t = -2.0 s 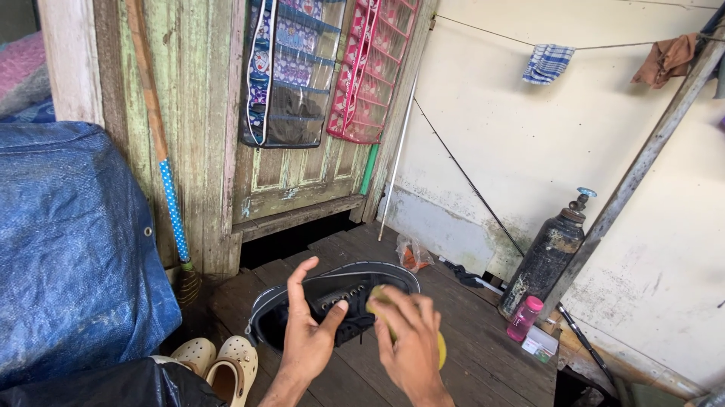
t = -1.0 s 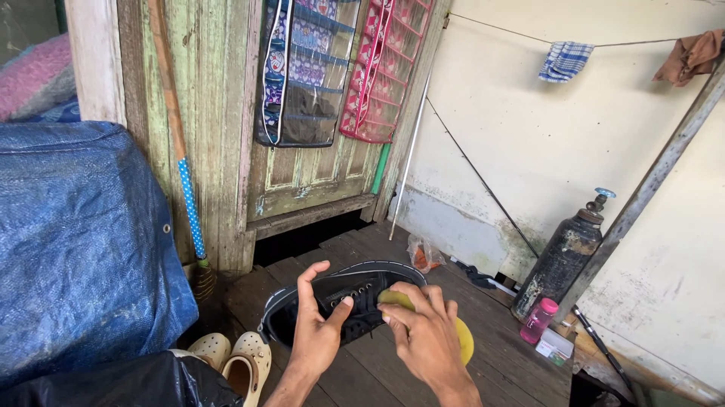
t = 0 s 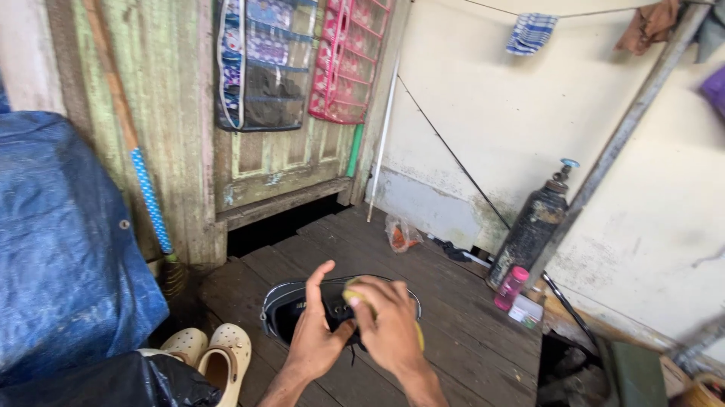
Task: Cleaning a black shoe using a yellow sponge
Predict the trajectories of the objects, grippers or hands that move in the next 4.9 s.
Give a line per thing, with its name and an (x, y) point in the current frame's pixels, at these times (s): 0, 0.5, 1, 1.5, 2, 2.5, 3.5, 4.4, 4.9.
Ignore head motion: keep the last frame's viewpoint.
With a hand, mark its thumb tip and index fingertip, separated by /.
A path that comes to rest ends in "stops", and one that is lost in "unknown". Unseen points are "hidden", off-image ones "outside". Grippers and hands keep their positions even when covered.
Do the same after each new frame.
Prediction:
black lace-up shoe: (338, 311) (391, 329) (418, 348) (405, 330) (353, 330) (353, 356) (328, 336) (332, 291) (319, 278)
yellow sponge: (386, 317) (458, 351) (481, 375) (489, 357) (419, 330) (379, 318) (392, 342) (394, 340) (381, 339)
left hand: (351, 323)/(328, 257) (405, 344)/(387, 280) (430, 366)/(416, 298) (409, 343)/(397, 280) (347, 330)/(350, 267) (354, 347)/(354, 270) (320, 329)/(310, 254) (300, 280)/(255, 261) (309, 286)/(343, 287)
right hand: (355, 301)/(349, 290) (428, 329)/(426, 313) (446, 360)/(441, 343) (459, 332)/(454, 317) (401, 332)/(392, 314) (350, 327)/(343, 309) (369, 342)/(362, 318) (378, 321)/(385, 295) (367, 310)/(372, 287)

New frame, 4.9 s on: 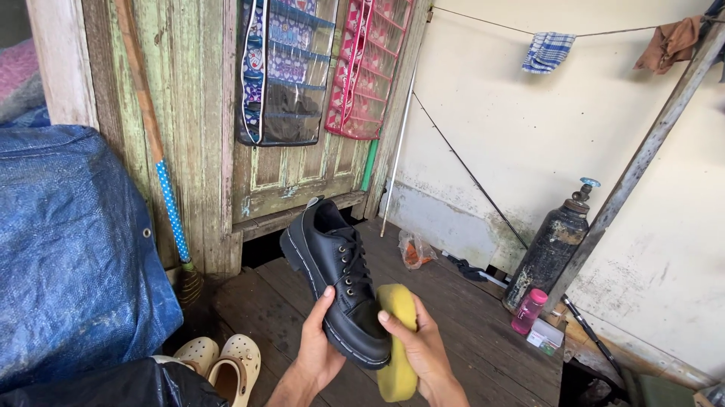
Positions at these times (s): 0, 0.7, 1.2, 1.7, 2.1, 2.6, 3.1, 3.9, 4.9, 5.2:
black lace-up shoe: (336, 283) (315, 258) (304, 252) (336, 265) (364, 294) (363, 298) (357, 304) (361, 319) (366, 324) (377, 334)
yellow sponge: (397, 343) (364, 324) (374, 325) (380, 323) (411, 304) (424, 300) (412, 320) (422, 314) (428, 320) (436, 314)
left hand: (328, 289)/(359, 292) (328, 281)/(299, 281) (314, 271)/(291, 270) (320, 274)/(310, 276) (356, 299)/(330, 288) (351, 300)/(331, 293) (347, 304)/(323, 299) (349, 321)/(331, 321) (365, 337)/(332, 309) (363, 351)/(332, 317)
right hand: (383, 314)/(388, 292) (355, 319)/(357, 299) (346, 333)/(342, 316) (343, 332)/(339, 314) (379, 290)/(380, 273) (392, 290)/(392, 277) (376, 314)/(375, 302) (390, 307)/(390, 295) (389, 305)/(390, 293) (425, 286)/(427, 279)

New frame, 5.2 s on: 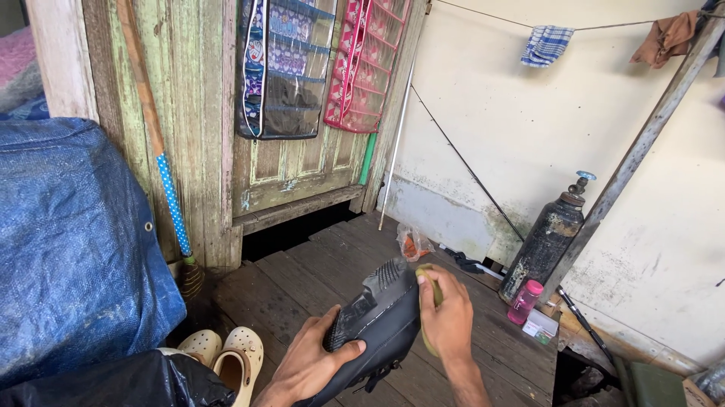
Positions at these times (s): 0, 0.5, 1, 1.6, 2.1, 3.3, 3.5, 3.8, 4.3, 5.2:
black lace-up shoe: (374, 328) (355, 319) (340, 317) (355, 315) (353, 315) (342, 321) (339, 324) (325, 320) (326, 317) (331, 308)
yellow sponge: (433, 308) (414, 311) (404, 317) (416, 292) (408, 287) (393, 292) (397, 299) (369, 308) (377, 306) (359, 324)
left hand: (360, 345)/(329, 311) (354, 331)/(320, 305) (334, 326)/(302, 304) (349, 328)/(313, 304) (351, 328)/(309, 300) (334, 338)/(298, 317) (333, 343)/(298, 317) (324, 334)/(289, 314) (330, 330)/(292, 311) (328, 326)/(295, 302)
right hand: (422, 280)/(423, 273) (388, 289)/(390, 281) (373, 297)/(375, 287) (387, 272)/(390, 259) (375, 266)/(379, 255) (362, 271)/(365, 264) (371, 273)/(375, 266) (331, 301)/(333, 288) (347, 297)/(349, 284) (323, 318)/(321, 305)

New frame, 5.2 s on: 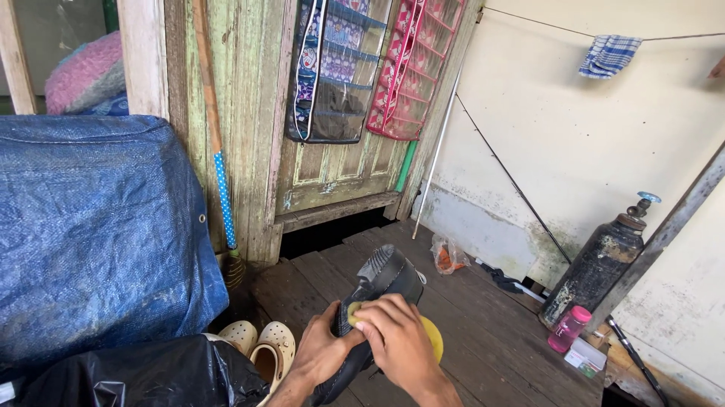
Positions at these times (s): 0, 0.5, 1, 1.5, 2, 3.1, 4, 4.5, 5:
black lace-up shoe: (368, 313) (368, 303) (319, 276) (309, 274) (313, 275) (296, 280) (305, 274) stops
yellow sponge: (399, 331) (409, 321) (394, 325) (415, 325) (402, 329) (406, 329) (416, 329) (408, 330) (399, 329)
left hand: (366, 331)/(332, 303) (363, 316)/(351, 303) (342, 290)/(316, 282) (327, 288)/(313, 274) (330, 289)/(319, 277) (342, 294)/(324, 279) (341, 290)/(328, 272) (337, 291)/(329, 275) (355, 294)/(345, 282)
right hand: (363, 322)/(362, 309) (400, 292)/(397, 281) (358, 322)/(365, 296) (387, 310)/(391, 296) (368, 315)/(368, 298) (395, 299)/(398, 289) (411, 291)/(413, 284) (398, 298)/(402, 290) (364, 309)/(368, 294)

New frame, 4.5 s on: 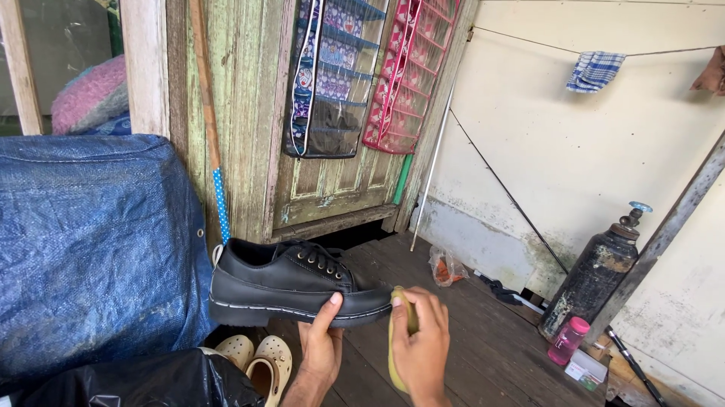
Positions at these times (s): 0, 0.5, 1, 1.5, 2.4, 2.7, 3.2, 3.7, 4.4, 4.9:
black lace-up shoe: (298, 285) (299, 285) (301, 274) (308, 273) (300, 275) (302, 273) (317, 273) (331, 271) stops
yellow sponge: (403, 337) (394, 336) (396, 332) (399, 349) (382, 345) (379, 340) (397, 351) (393, 352) (393, 351) (380, 352)
left hand: (334, 299)/(326, 284) (351, 302)/(342, 290) (341, 295)/(325, 284) (320, 291)/(340, 289) (306, 285)/(328, 287) (309, 284)/(333, 287) (313, 281)/(342, 282) (308, 277)/(355, 274) (326, 285)/(363, 288) (343, 297)/(345, 285)
right hand: (393, 305)/(397, 297) (360, 317)/(364, 301) (369, 313)/(371, 299) (390, 308)/(390, 304) (373, 317)/(378, 308) (364, 327)/(368, 315) (389, 316)/(386, 309) (380, 322)/(378, 313) (379, 322)/(379, 314) (367, 330)/(369, 320)

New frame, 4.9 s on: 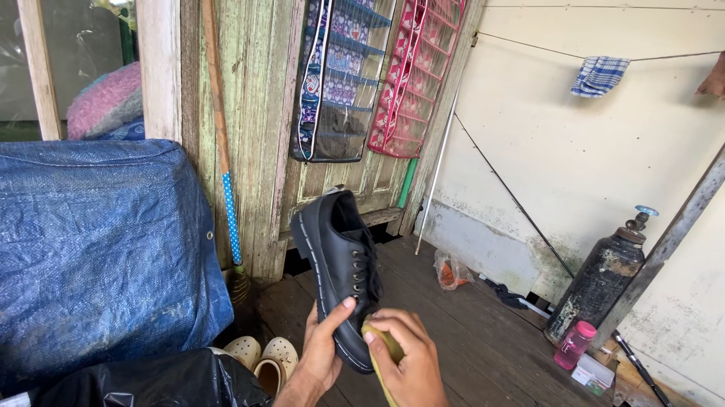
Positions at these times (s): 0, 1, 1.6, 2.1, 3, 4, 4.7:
black lace-up shoe: (340, 274) (365, 294) (368, 310) (359, 302) (332, 291) (361, 336) (362, 348)
yellow sponge: (386, 356) (388, 349) (401, 339) (390, 340) (369, 372) (414, 343) (419, 342)
left hand: (350, 301)/(351, 289) (356, 307)/(344, 301) (351, 325)/(361, 321) (340, 320)/(349, 321) (325, 303)/(333, 306) (336, 353)/(335, 348) (352, 370)/(341, 343)
right hand: (373, 334)/(375, 324) (369, 348)/(371, 330) (390, 324)/(390, 311) (371, 333)/(375, 320) (330, 370)/(332, 352) (406, 315)/(411, 307) (386, 318)/(388, 305)

